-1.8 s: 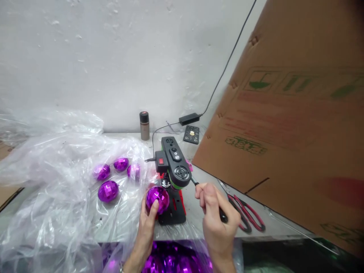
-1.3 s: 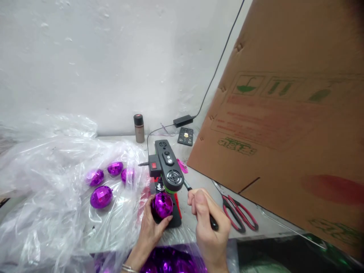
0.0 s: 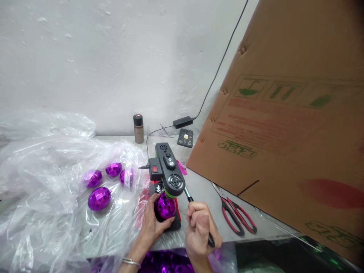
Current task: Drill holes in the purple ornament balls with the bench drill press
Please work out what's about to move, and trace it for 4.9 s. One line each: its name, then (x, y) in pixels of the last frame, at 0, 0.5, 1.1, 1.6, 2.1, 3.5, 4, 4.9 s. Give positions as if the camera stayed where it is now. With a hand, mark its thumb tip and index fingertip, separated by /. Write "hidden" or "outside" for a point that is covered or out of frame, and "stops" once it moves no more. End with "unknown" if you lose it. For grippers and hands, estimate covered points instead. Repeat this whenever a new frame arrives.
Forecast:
purple faceted ornament ball: (165, 207) (165, 207) (166, 207) (166, 206) outside hidden hidden hidden
purple faceted ornament ball: (99, 199) (99, 199) (99, 199) (99, 199) (99, 199) (100, 207) (157, 210) (168, 207)
left hand: (170, 216)/(158, 195) (170, 216)/(159, 195) (170, 217)/(159, 195) (170, 216)/(159, 195) outside/(163, 256) (94, 203)/(94, 194) (163, 216)/(149, 195) (172, 217)/(161, 194)
right hand: (199, 214)/(188, 227) (202, 213)/(190, 228) (201, 218)/(187, 231) (199, 212)/(189, 226) (199, 207)/(191, 228) (197, 204)/(194, 224) (200, 198)/(195, 219) (200, 202)/(194, 220)

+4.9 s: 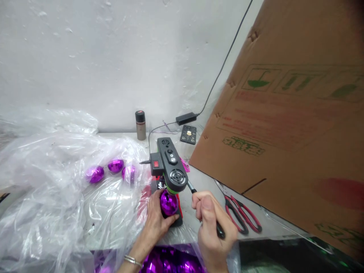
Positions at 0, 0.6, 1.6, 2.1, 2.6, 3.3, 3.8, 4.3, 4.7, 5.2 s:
purple faceted ornament ball: (95, 174) (95, 174) (95, 174) (95, 174) (95, 174) (95, 174) (93, 167) (126, 200) (153, 206) (162, 201)
drill press lever with black grip: (205, 209) (201, 213) (201, 214) (195, 216) (204, 205) (199, 211) (199, 212) (205, 207) stops
left hand: (173, 214)/(162, 190) (173, 212)/(161, 192) (173, 212)/(160, 191) (173, 212)/(162, 191) (171, 213)/(160, 192) (94, 178)/(99, 175) (100, 171)/(93, 160) (117, 192)/(127, 189) (157, 205)/(147, 191) (166, 210)/(159, 189)
right hand: (201, 199)/(195, 217) (202, 210)/(195, 227) (204, 212)/(193, 228) (201, 215)/(188, 227) (204, 193)/(199, 219) (198, 204)/(193, 221) (197, 204)/(192, 221) (201, 193)/(197, 217) (200, 197)/(196, 217) (200, 195)/(200, 218)

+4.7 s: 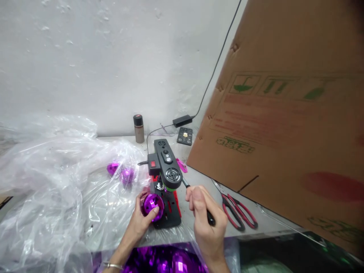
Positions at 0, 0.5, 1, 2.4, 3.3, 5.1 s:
purple faceted ornament ball: (153, 206) (161, 201) (165, 203) (167, 202) (167, 201) hidden
drill press lever with black grip: (198, 201) (198, 200) (199, 200) (196, 209) (195, 208) (194, 206)
left hand: (156, 205)/(147, 193) (165, 210)/(158, 190) (167, 212)/(163, 193) (170, 210)/(163, 191) (171, 210)/(163, 190) (112, 163)/(108, 159)
right hand: (194, 192)/(190, 211) (194, 191)/(194, 211) (194, 189)/(194, 211) (196, 207)/(188, 223) (199, 205)/(188, 221) (193, 198)/(189, 217)

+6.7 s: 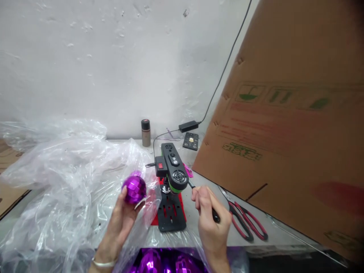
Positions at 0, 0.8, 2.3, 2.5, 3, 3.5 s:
purple faceted ornament ball: (134, 190) (167, 206) (167, 204) (161, 198) (168, 203) (172, 203)
left hand: (129, 187)/(136, 182) (170, 215)/(162, 194) (171, 213)/(162, 193) (162, 201)/(156, 189) (169, 210)/(160, 193) (174, 215)/(165, 193)
right hand: (202, 189)/(198, 211) (202, 193)/(198, 213) (203, 200)/(197, 218) stops

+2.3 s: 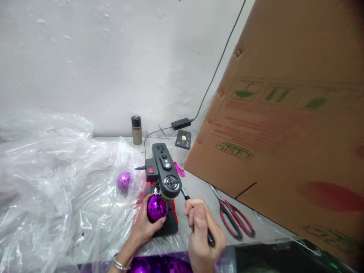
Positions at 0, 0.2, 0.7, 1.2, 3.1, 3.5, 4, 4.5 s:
purple faceted ornament ball: (158, 209) (150, 203) (158, 207) (162, 207) (162, 209) (161, 209) (157, 219) (159, 264)
drill press lever with black grip: (197, 215) (197, 215) (197, 215) (199, 215) (194, 220) (191, 223) (197, 213) (193, 218)
left hand: (162, 216)/(152, 195) (153, 205)/(146, 191) (159, 213)/(151, 195) (164, 218)/(155, 195) (166, 220)/(158, 196) (166, 220)/(158, 195) (161, 234)/(151, 204) (118, 242)/(123, 223)
right hand: (196, 208)/(189, 230) (197, 207)/(191, 230) (196, 206)/(192, 228) (198, 206)/(191, 228) (198, 215)/(186, 234) (196, 220)/(183, 235) (198, 198)/(192, 225) (193, 211)/(186, 230)

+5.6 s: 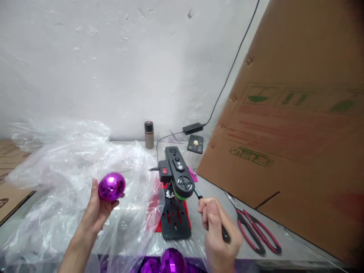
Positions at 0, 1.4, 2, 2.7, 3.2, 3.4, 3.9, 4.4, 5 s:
purple faceted ornament ball: (111, 187) (170, 207) (169, 207) (176, 212) stops
drill press lever with black grip: (212, 215) (213, 212) (213, 212) (214, 214) (209, 220) (209, 220) (209, 221) (208, 220) (201, 224)
left hand: (101, 177)/(117, 181) (174, 215)/(163, 194) (173, 213)/(163, 194) (181, 217)/(169, 198) (181, 217)/(170, 198) stops
right hand: (210, 204)/(205, 226) (209, 200)/(205, 221) (210, 202)/(208, 223) (211, 203)/(205, 222) (210, 217)/(202, 233) (208, 218)/(201, 233) (210, 218)/(200, 234) (213, 218)/(200, 233) (206, 228)/(194, 239)

